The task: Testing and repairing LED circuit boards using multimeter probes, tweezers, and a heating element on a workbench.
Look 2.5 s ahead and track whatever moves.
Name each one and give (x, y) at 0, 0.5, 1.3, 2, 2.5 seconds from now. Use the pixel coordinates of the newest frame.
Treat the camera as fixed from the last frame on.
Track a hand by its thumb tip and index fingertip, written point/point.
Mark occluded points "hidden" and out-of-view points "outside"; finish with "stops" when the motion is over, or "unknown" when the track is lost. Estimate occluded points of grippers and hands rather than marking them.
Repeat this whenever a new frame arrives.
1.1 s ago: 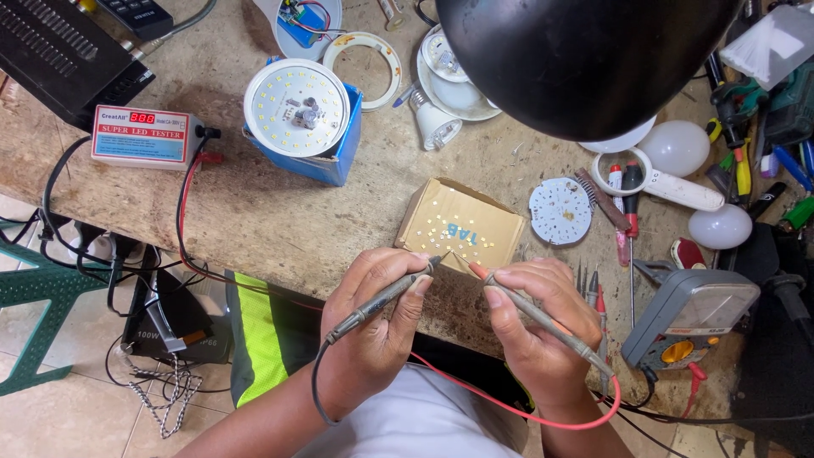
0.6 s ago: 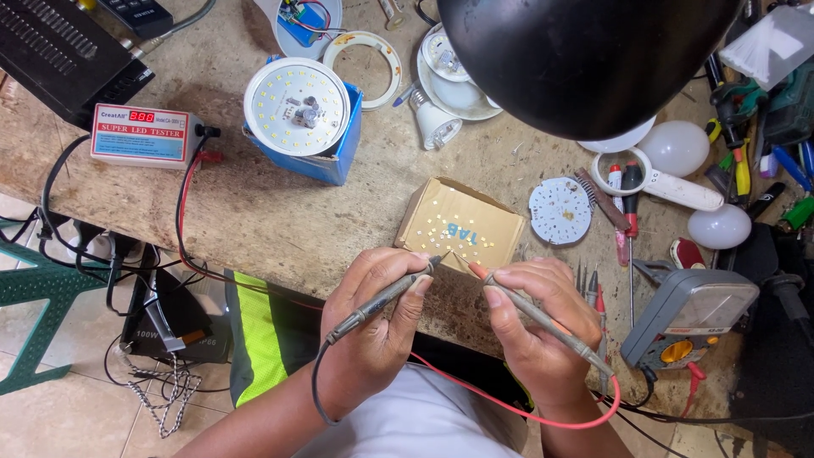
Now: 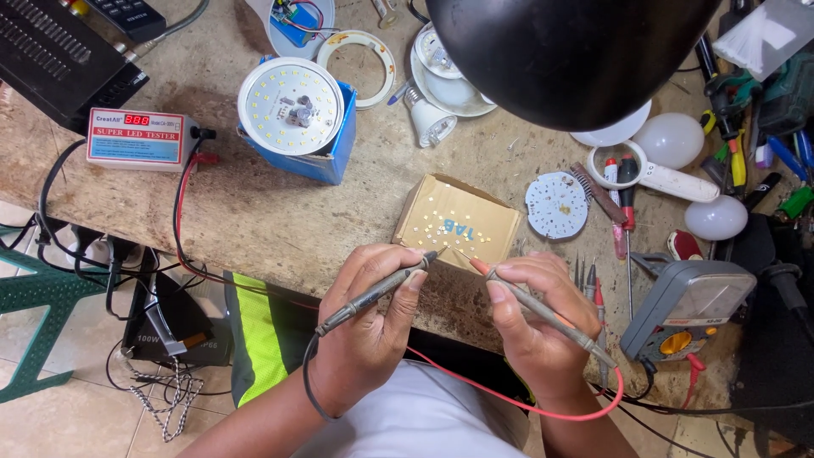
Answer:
grey test probe with black lead: (376, 291) (376, 292) (374, 296) (367, 295) (314, 296)
grey test probe with red lead: (543, 312) (562, 312) (559, 321) (531, 316) (542, 333)
left hand: (415, 275)/(417, 260) (415, 275)/(419, 258) (413, 280)/(416, 259) (407, 277)/(411, 260) (340, 271)/(337, 258)
right hand: (499, 284)/(500, 278) (523, 285)/(526, 276) (517, 289)/(516, 281) (482, 297)/(487, 279) (523, 306)/(530, 296)

